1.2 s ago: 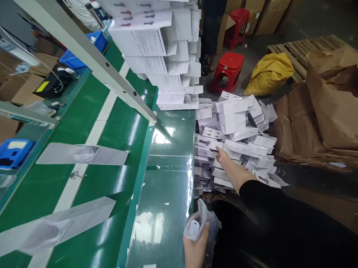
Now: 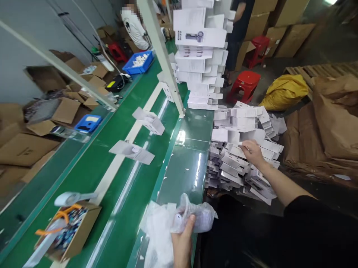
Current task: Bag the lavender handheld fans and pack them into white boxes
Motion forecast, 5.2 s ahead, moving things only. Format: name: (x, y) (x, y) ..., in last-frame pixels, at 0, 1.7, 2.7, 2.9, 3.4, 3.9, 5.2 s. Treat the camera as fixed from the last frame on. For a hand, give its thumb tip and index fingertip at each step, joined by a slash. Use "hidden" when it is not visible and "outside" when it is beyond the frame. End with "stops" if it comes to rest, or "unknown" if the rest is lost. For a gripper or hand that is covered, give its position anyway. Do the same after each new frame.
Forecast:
lavender handheld fan: hidden hidden (182, 217) (183, 199) (190, 203) (182, 201) (149, 224)
white product box: (246, 149) (185, 206) (185, 206) (185, 206) (185, 206) (185, 206) (169, 205)
white product box: hidden (154, 187) (173, 173) stops
bubble wrap bag: hidden hidden (181, 214) (182, 198) (190, 202) (182, 200) (147, 223)
right hand: (239, 146)/(239, 146) (167, 188)/(161, 188) unknown

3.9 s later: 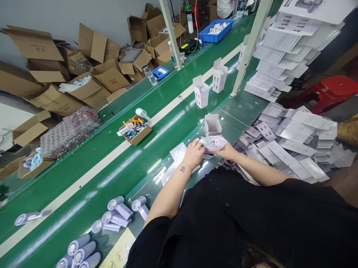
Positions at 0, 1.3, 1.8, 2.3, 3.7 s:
lavender handheld fan: (214, 143) (189, 142) hidden hidden hidden
lavender handheld fan: (140, 206) (140, 206) (136, 205) hidden (196, 163)
white product box: (209, 153) (198, 148) (199, 120) (199, 101) (199, 101)
bubble wrap bag: (214, 142) (188, 140) hidden hidden hidden
left hand: (204, 152)/(204, 150) (190, 149)/(192, 146) (137, 208)/(138, 209) unknown
right hand: (210, 151)/(211, 139) (198, 147)/(186, 130) unknown

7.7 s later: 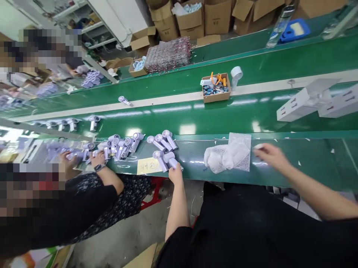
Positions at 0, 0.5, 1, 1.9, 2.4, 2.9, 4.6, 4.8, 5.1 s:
lavender handheld fan: (172, 162) (263, 156) (292, 173) (267, 199) (283, 220) (297, 240) hidden (316, 242) (334, 175)
bubble wrap bag: (223, 157) (227, 154) (240, 159) (273, 170) (293, 199) (305, 222) hidden (316, 242) (334, 175)
left hand: (180, 163)/(179, 167) (232, 146)/(232, 148) unknown
right hand: (255, 148)/(256, 148) (262, 151)/(260, 150) (287, 168)/(280, 164) (262, 185)/(261, 179) (286, 209)/(288, 210) (302, 230)/(301, 235) outside outside outside

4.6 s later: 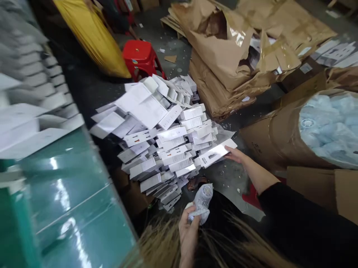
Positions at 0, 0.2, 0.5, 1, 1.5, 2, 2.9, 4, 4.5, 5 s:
lavender handheld fan: hidden (192, 264) hidden hidden hidden hidden outside hidden hidden hidden
white product box: (215, 154) (220, 184) hidden hidden hidden hidden hidden hidden hidden hidden
white product box: (219, 152) (225, 175) hidden hidden hidden hidden hidden outside hidden hidden
bubble wrap bag: hidden (192, 264) hidden hidden hidden hidden outside hidden hidden hidden
right hand: (223, 147)/(223, 147) (226, 178)/(220, 166) unknown

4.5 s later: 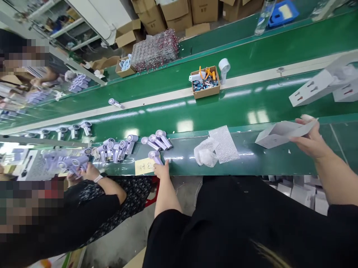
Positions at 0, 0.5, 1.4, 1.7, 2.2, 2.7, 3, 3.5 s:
lavender handheld fan: (156, 158) (198, 155) (236, 176) (241, 179) (240, 168) (247, 173) (263, 174) (249, 155)
white product box: (282, 134) (290, 139) (290, 139) (290, 139) (290, 139) (290, 139) (290, 139) (297, 140)
bubble wrap bag: (206, 149) (206, 149) (210, 151) (223, 155) (232, 148) (240, 168) (265, 175) (251, 156)
left hand: (167, 160)/(160, 163) (201, 165)/(203, 166) (217, 156)/(216, 157) (227, 170)/(229, 171) (218, 157)/(221, 156) (235, 168)/(239, 161) (247, 177)/(253, 165) (249, 147)/(249, 142)
right hand: (286, 135)/(299, 120) (256, 157)/(247, 153) (237, 181)/(225, 162) (232, 176)/(230, 164) (237, 162)/(243, 160) (244, 167)/(248, 168) (273, 176)/(276, 178) (292, 154)/(301, 145)

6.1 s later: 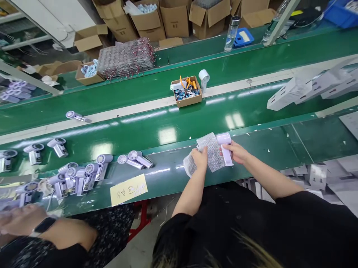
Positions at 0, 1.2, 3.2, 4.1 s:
lavender handheld fan: (225, 148) (229, 176) (258, 201) (247, 181)
bubble wrap bag: (191, 163) (198, 164) (273, 205) (281, 181)
left hand: (205, 148)/(198, 149) (211, 172)/(212, 171) (257, 196)/(265, 197) (274, 177)/(265, 176)
right hand: (221, 146)/(222, 141) (228, 177)/(217, 165) (276, 210)/(279, 215) unknown

